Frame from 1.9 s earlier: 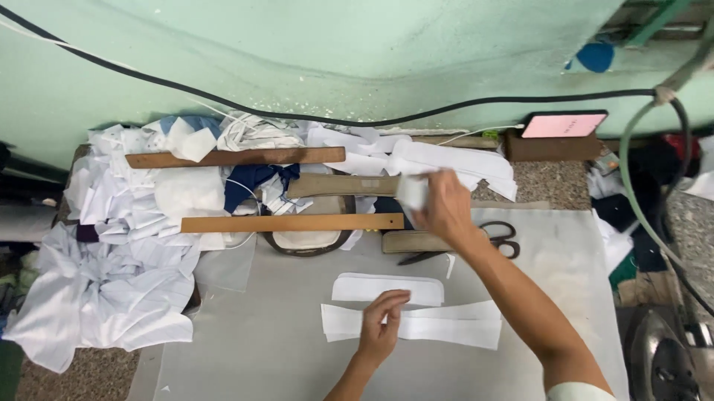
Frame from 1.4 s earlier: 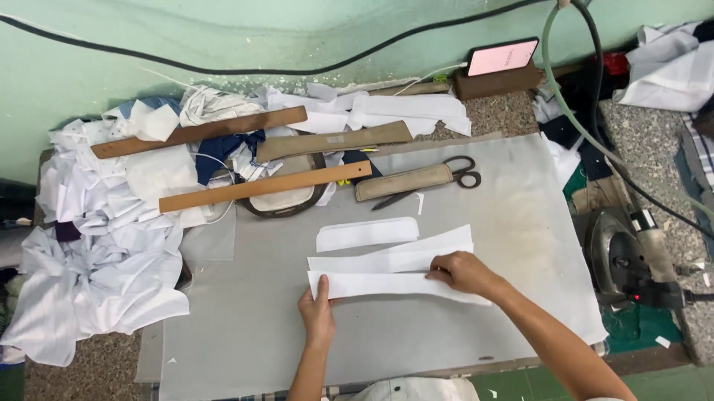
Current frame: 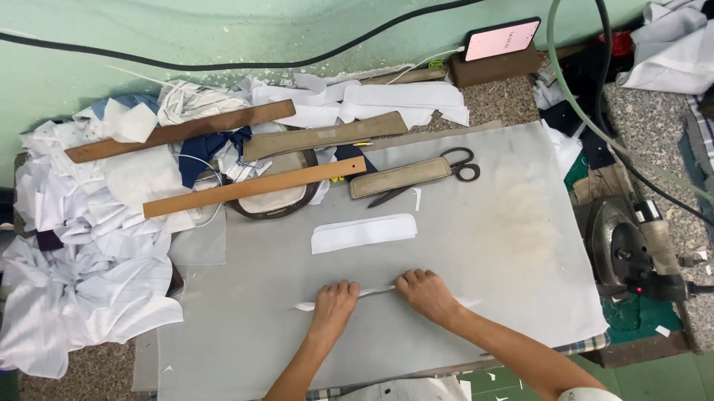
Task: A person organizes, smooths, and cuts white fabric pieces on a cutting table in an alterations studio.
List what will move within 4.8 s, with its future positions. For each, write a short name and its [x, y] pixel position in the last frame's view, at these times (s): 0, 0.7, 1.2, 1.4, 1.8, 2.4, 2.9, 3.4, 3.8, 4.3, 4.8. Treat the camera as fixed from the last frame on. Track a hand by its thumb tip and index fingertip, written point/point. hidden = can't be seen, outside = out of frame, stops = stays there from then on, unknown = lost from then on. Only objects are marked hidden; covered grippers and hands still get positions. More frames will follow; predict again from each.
white rounded cuff piece: [364, 233] [364, 233] [363, 242] [369, 240] [401, 143] [407, 98] [407, 98] [407, 98] [407, 98] hidden hidden
white collar strips: [379, 291] [394, 282] [394, 281] [394, 281] [394, 281] [391, 284] [380, 312] [430, 227] [435, 200] [415, 85] [394, 102]
left hand: [328, 308]/[348, 301] [376, 292]/[365, 291] [361, 250]/[352, 220] [360, 246]/[356, 240] [359, 185]/[344, 165] [394, 303]/[377, 280] [388, 334]/[379, 315] [404, 236]/[397, 234] [446, 188]/[413, 158] [396, 89]/[402, 73] [447, 278]/[446, 248]
right hand: [416, 285]/[408, 287] [400, 255]/[405, 244] [377, 248]/[379, 232] [383, 240]/[386, 234] [406, 141]/[407, 141] [394, 281]/[388, 240] [393, 314]/[384, 299] [464, 220]/[455, 224] [446, 154]/[435, 156] [445, 187]/[458, 172] [601, 345]/[611, 350]

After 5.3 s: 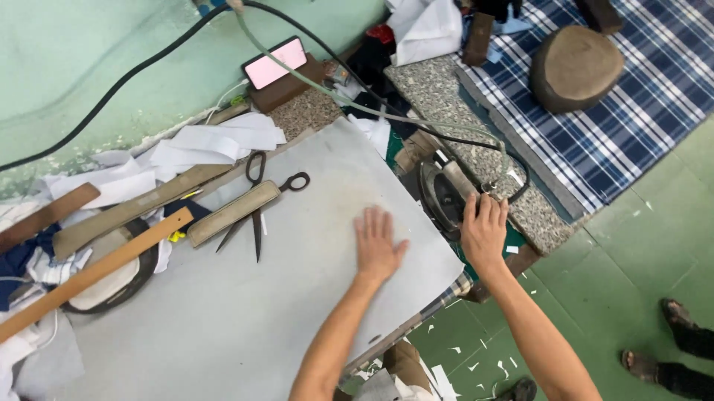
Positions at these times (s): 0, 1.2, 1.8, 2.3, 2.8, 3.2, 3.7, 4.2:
metal steam iron: [455, 197] outside [315, 350] [439, 226] [448, 192] stops
short tan cuff template: [233, 213] [233, 213] [233, 213] [233, 213] [214, 221] [208, 212] [196, 215] [196, 215]
left hand: [408, 243]/[387, 216] outside outside [283, 299]/[249, 286] [267, 234]/[229, 217] [226, 208]/[214, 206] [271, 237]/[260, 219] outside
right hand: [461, 224]/[474, 195] outside [296, 360]/[297, 347] [433, 220]/[444, 205] [415, 184]/[429, 150] [328, 262]/[334, 240] [325, 262]/[333, 244] [368, 234]/[380, 214]

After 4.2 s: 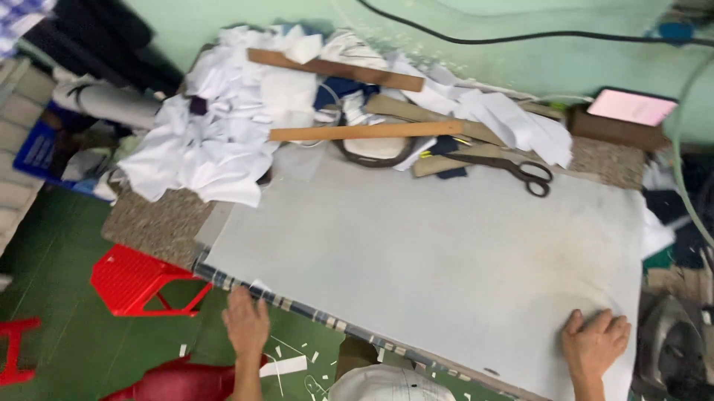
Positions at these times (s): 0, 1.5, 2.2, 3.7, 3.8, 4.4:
white fabric scrap with blue marks: hidden [239, 88] [357, 231] hidden hidden hidden
white pinstriped fabric panel: hidden [178, 156] [178, 156] [227, 181] [238, 190] [360, 245]
left hand: [262, 299]/[242, 285] [160, 183]/[158, 182] [319, 303]/[336, 278] [222, 227]/[226, 216] [203, 226]/[209, 222] [213, 206]/[218, 201]
right hand: [579, 310]/[612, 309] [254, 69]/[257, 66] [377, 229]/[379, 218] [232, 205]/[245, 199] [236, 196]/[244, 203] [379, 243]/[404, 232]

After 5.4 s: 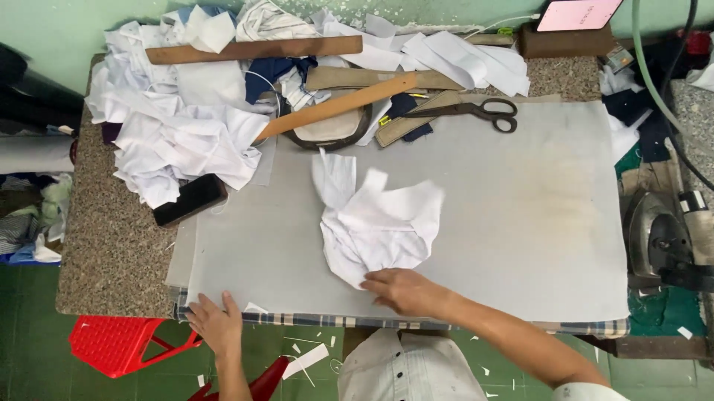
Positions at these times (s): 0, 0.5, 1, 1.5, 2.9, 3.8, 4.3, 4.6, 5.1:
white pinstriped fabric panel: [377, 223] [371, 227] [424, 230] [416, 227] [400, 225] [403, 231] [404, 208] [371, 202] [371, 262]
left hand: [225, 294]/[197, 295] [354, 273]/[346, 247] [363, 268]/[364, 248] [360, 270]/[356, 272] [280, 270]/[284, 267] [344, 187]/[341, 154] [307, 166]/[304, 167] [236, 239]/[235, 235] [269, 305]/[269, 305]
right hand: [374, 303]/[362, 284] [420, 226]/[433, 222] [546, 267]/[577, 265] [490, 276]/[491, 269] [540, 276]/[529, 267] [494, 200]/[519, 175] [524, 181]/[526, 174] [517, 272]/[502, 274] [477, 333]/[464, 331]

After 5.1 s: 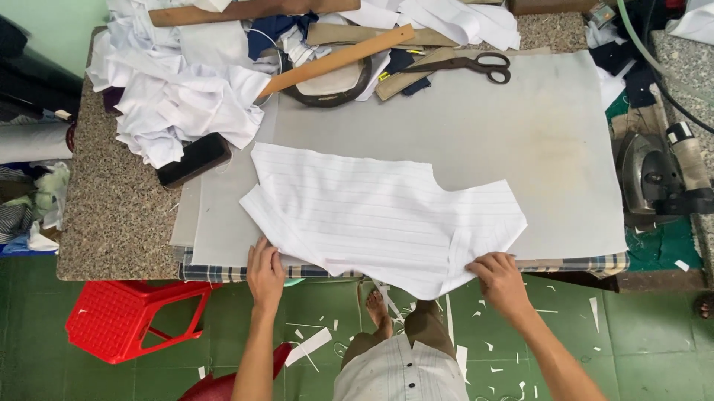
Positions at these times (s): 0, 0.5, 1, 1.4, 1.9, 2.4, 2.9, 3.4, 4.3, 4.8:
large dark tailor's scissors: [460, 62] [460, 62] [458, 57] [462, 68] [520, 159] [490, 171] [481, 176] [476, 176] [458, 174] [445, 172]
white pinstriped fabric panel: [374, 219] [369, 219] [351, 223] stops
left hand: [276, 251]/[276, 250] [292, 245]/[276, 230] [441, 208]/[405, 204] [453, 217]/[419, 207] [497, 184]/[475, 175] [431, 187]/[430, 182] [436, 185]/[437, 182] stops
right hand: [482, 269]/[470, 269] [474, 262]/[467, 250] [498, 70]/[482, 55] [503, 85]/[484, 60] [555, 166]/[542, 171] [522, 166]/[520, 187] [511, 182]/[511, 194] [506, 184]/[508, 193] [486, 184]/[490, 191] [470, 179]/[474, 188]

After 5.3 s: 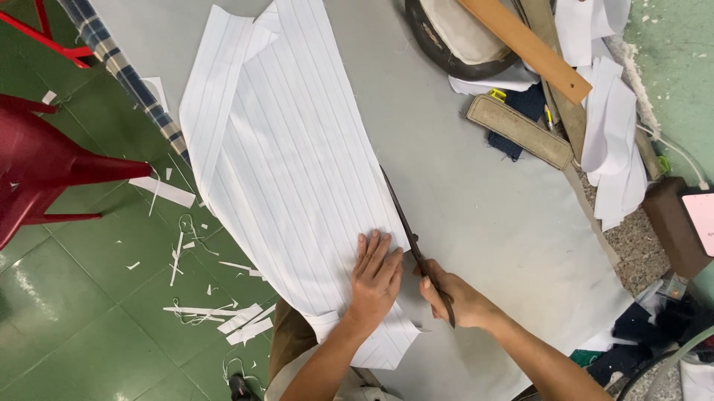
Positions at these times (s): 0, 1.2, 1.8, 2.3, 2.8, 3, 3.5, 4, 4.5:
large dark tailor's scissors: [414, 242] [400, 208] [382, 175] [377, 159] [410, 159] [437, 173] [491, 261] [532, 241] [532, 241]
white pinstriped fabric panel: [292, 167] [296, 176] [293, 177] [293, 180] [291, 186] [299, 194] [321, 201] [318, 205] [306, 227]
left hand: [397, 255]/[401, 250] [391, 257]/[396, 257] [390, 258]/[394, 259] [386, 260]/[390, 258] [382, 245]/[372, 230] [347, 153]/[336, 131] [393, 155]/[404, 138] [346, 114]/[361, 91] [297, 75]/[297, 65]
right hand: [419, 278]/[413, 279] [404, 244]/[402, 254] [377, 206]/[383, 224] [373, 188]/[383, 211] [410, 189]/[407, 212] [430, 203]/[430, 219] [452, 279]/[482, 286] [495, 271]/[508, 257] [398, 342]/[408, 350]

